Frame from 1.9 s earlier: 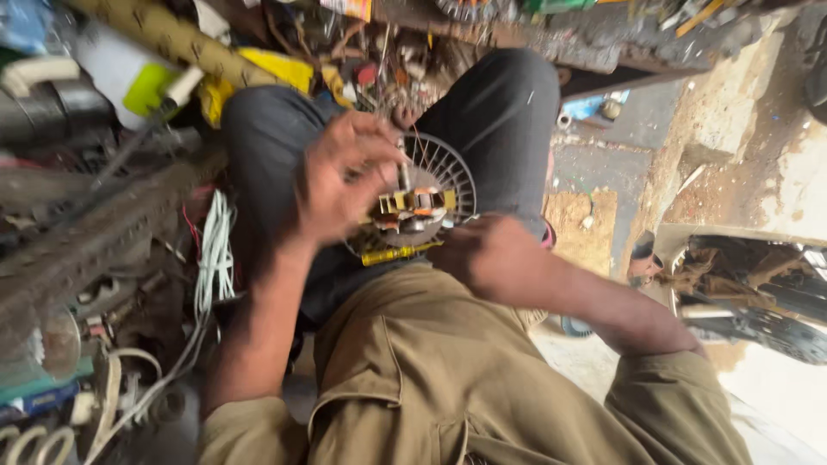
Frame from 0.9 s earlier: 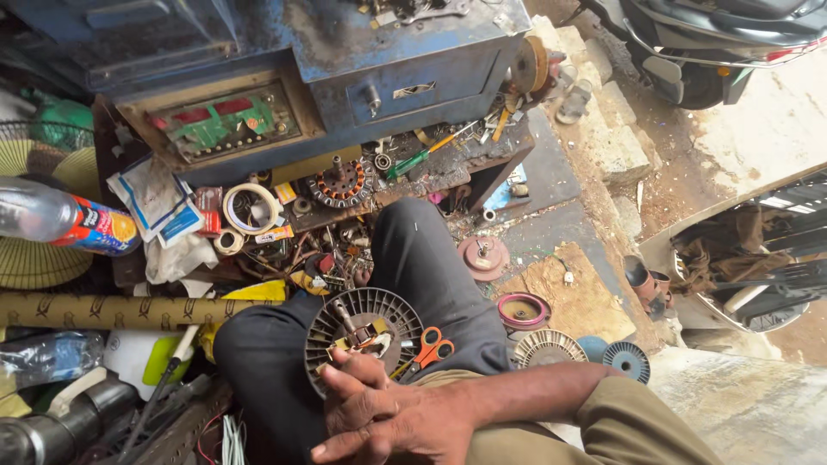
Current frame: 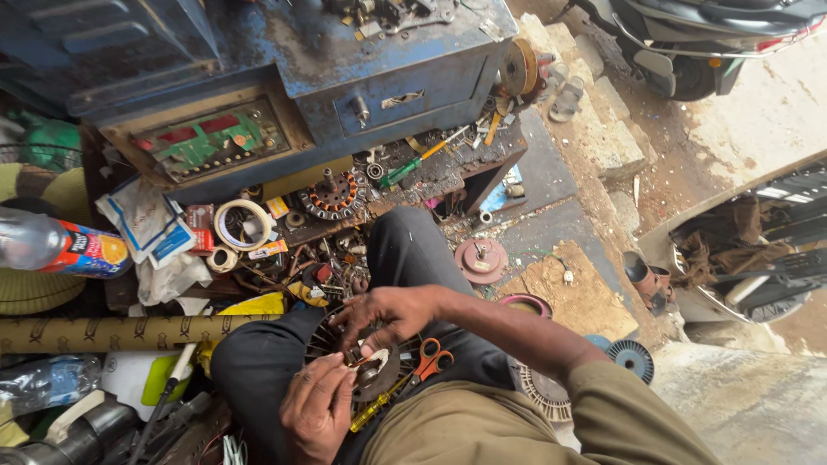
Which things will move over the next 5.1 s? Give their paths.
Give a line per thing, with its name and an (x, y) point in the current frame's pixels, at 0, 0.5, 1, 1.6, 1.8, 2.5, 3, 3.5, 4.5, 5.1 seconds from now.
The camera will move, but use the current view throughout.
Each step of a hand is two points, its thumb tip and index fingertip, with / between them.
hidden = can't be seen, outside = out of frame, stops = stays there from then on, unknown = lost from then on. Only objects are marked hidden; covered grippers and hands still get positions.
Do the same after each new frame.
left hand: (351, 369)/(342, 364) (355, 321)/(342, 325) (363, 361)/(359, 341) (355, 344)/(356, 335) (371, 354)/(364, 343) (362, 312)/(343, 309) (347, 315)/(340, 316) (353, 341)/(354, 336) (370, 367)/(363, 345) (371, 355)/(365, 354)
right hand: (363, 360)/(343, 353) (346, 301)/(340, 294) (399, 281)/(388, 276) (456, 388)/(426, 381) (368, 306)/(362, 297) (358, 302)/(359, 291) (355, 292)/(356, 285) (356, 301)/(351, 296) (393, 326)/(389, 320) (373, 314)/(365, 305)

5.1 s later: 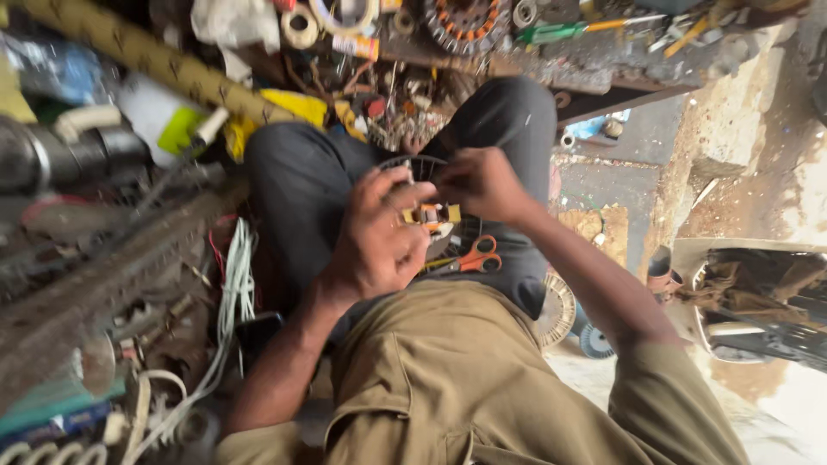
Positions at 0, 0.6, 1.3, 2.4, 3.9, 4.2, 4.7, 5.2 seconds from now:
left hand: (430, 235)/(427, 232) (423, 225)/(427, 217) (432, 188)/(414, 171) (402, 253)/(411, 237) (396, 221)/(393, 213) (411, 171)/(400, 166) (413, 194)/(410, 191) (428, 232)/(431, 220)
right hand: (442, 192)/(439, 177) (432, 177)/(435, 170) (432, 191)/(445, 186) (413, 196)/(413, 191) (404, 171)/(418, 163) (433, 150)/(443, 145) (423, 148)/(427, 137) (448, 181)/(453, 171)

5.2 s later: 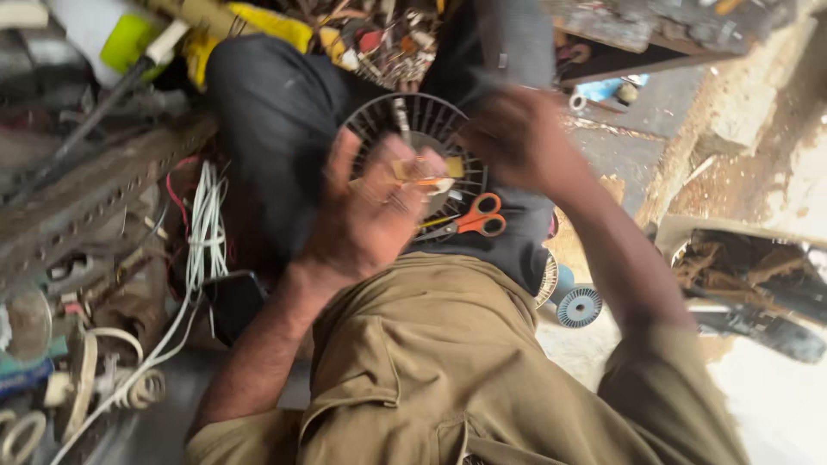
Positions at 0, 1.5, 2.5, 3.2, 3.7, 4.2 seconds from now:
left hand: (428, 206)/(434, 194) (420, 201)/(421, 186) (399, 159)/(402, 145) (429, 193)/(435, 180) (406, 137)/(401, 126) (416, 145)/(425, 135)
right hand: (455, 146)/(463, 135) (574, 152)/(600, 128) (494, 269)/(479, 248) (493, 199)/(481, 187) (481, 208)/(466, 205) (460, 216)/(461, 212)

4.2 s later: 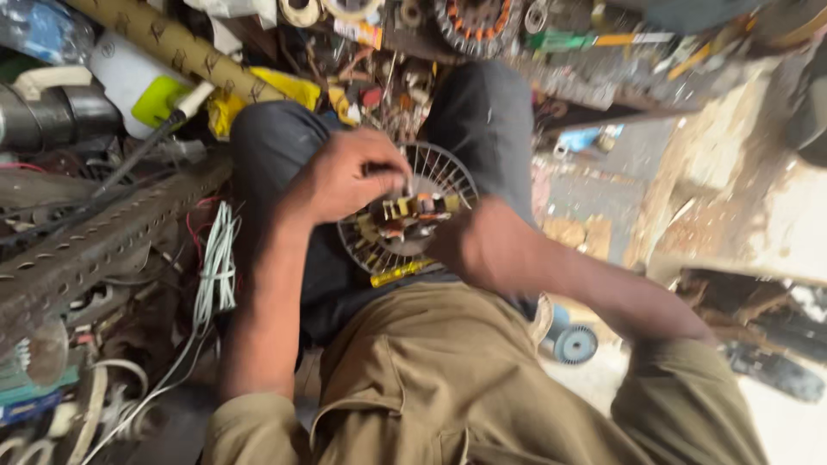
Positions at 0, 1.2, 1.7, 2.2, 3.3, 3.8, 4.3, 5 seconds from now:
thin copper wire: hidden hidden (432, 138) hidden hidden hidden (448, 102) hidden
left hand: (414, 186)/(422, 178) (403, 191)/(404, 183) (412, 185)/(409, 178) (430, 176)/(418, 162) (425, 161)/(414, 155) (438, 189)/(426, 179) (428, 214)/(427, 206) (428, 173)/(418, 163)
right hand: (454, 250)/(456, 246) (473, 258)/(465, 250) (461, 250)/(463, 246) (434, 158)/(440, 148) (431, 142)/(437, 140) (427, 146)/(431, 136) (432, 154)/(435, 143) (438, 141)/(446, 130)

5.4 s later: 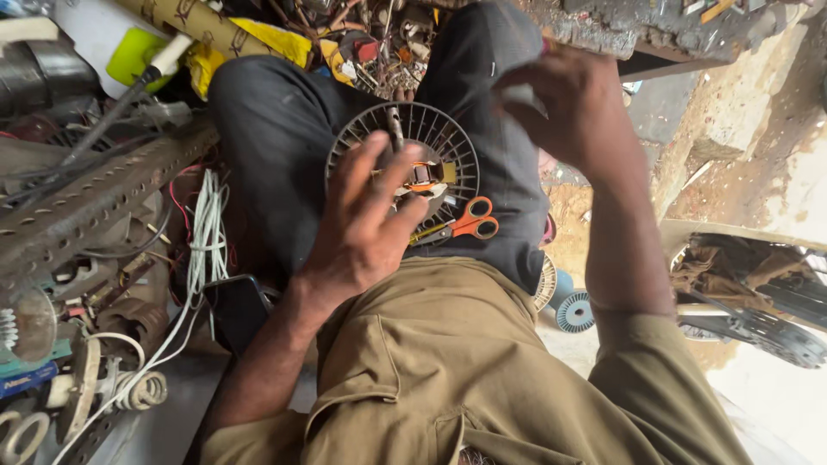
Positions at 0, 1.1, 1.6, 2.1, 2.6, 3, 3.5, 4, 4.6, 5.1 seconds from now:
fan motor stator with shaft on round slotted cover: (413, 176) (407, 181) (410, 183) (418, 176) (412, 175) (413, 177) (406, 179) (398, 177) (397, 172) (399, 202)
left hand: (414, 212)/(421, 198) (422, 206)/(425, 190) (426, 151)/(427, 136) (410, 157)/(403, 139) (417, 203)/(422, 179) (405, 175)/(408, 155) (412, 163)/(413, 151) (419, 136)/(408, 118) (450, 74)/(430, 28) (464, 115)/(415, 120)
right hand: (500, 109)/(506, 102) (481, 174)/(487, 161) (487, 96)/(516, 88) (425, 87)/(435, 77) (440, 138)/(438, 123) (473, 233)/(462, 220) (452, 221)/(453, 219) (424, 167)/(441, 152) (382, 104)/(386, 75) (392, 126)/(399, 108)

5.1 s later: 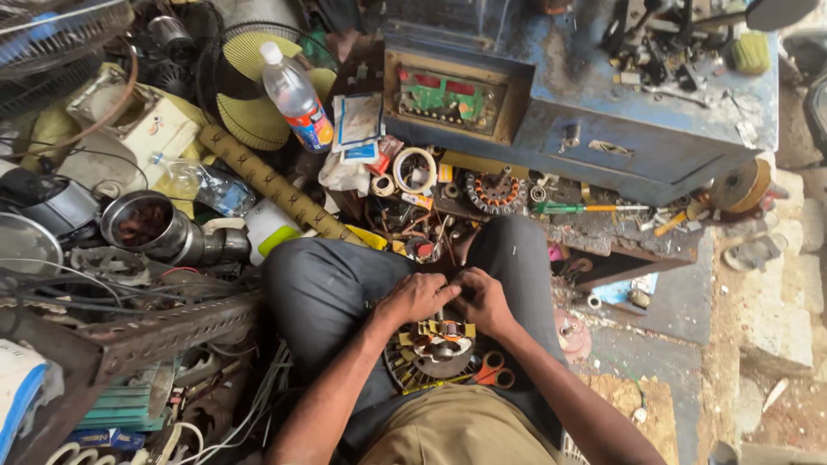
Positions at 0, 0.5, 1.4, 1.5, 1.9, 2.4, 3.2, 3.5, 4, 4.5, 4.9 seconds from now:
thin copper wire: hidden hidden hidden hidden hidden hidden (473, 285) (474, 278) (475, 266) (477, 255) (468, 276)
left hand: (482, 276)/(451, 281) (473, 276)/(458, 276) (445, 327)/(442, 318) (445, 326)/(441, 317) (454, 321)/(439, 292) (433, 326)/(440, 312) (433, 342)/(440, 334) (445, 348)/(450, 339) (445, 348)/(448, 337) (448, 361)/(447, 347) (436, 311)/(437, 305)
right hand: (436, 283)/(441, 272) (460, 276)/(461, 256) (446, 322)/(434, 318) (445, 323)/(434, 318) (443, 300)/(437, 294) (503, 416)/(490, 400) (510, 410)/(491, 385) (460, 295)/(463, 286) (497, 380)/(485, 361) (464, 304)/(464, 299) (481, 401)/(481, 395)

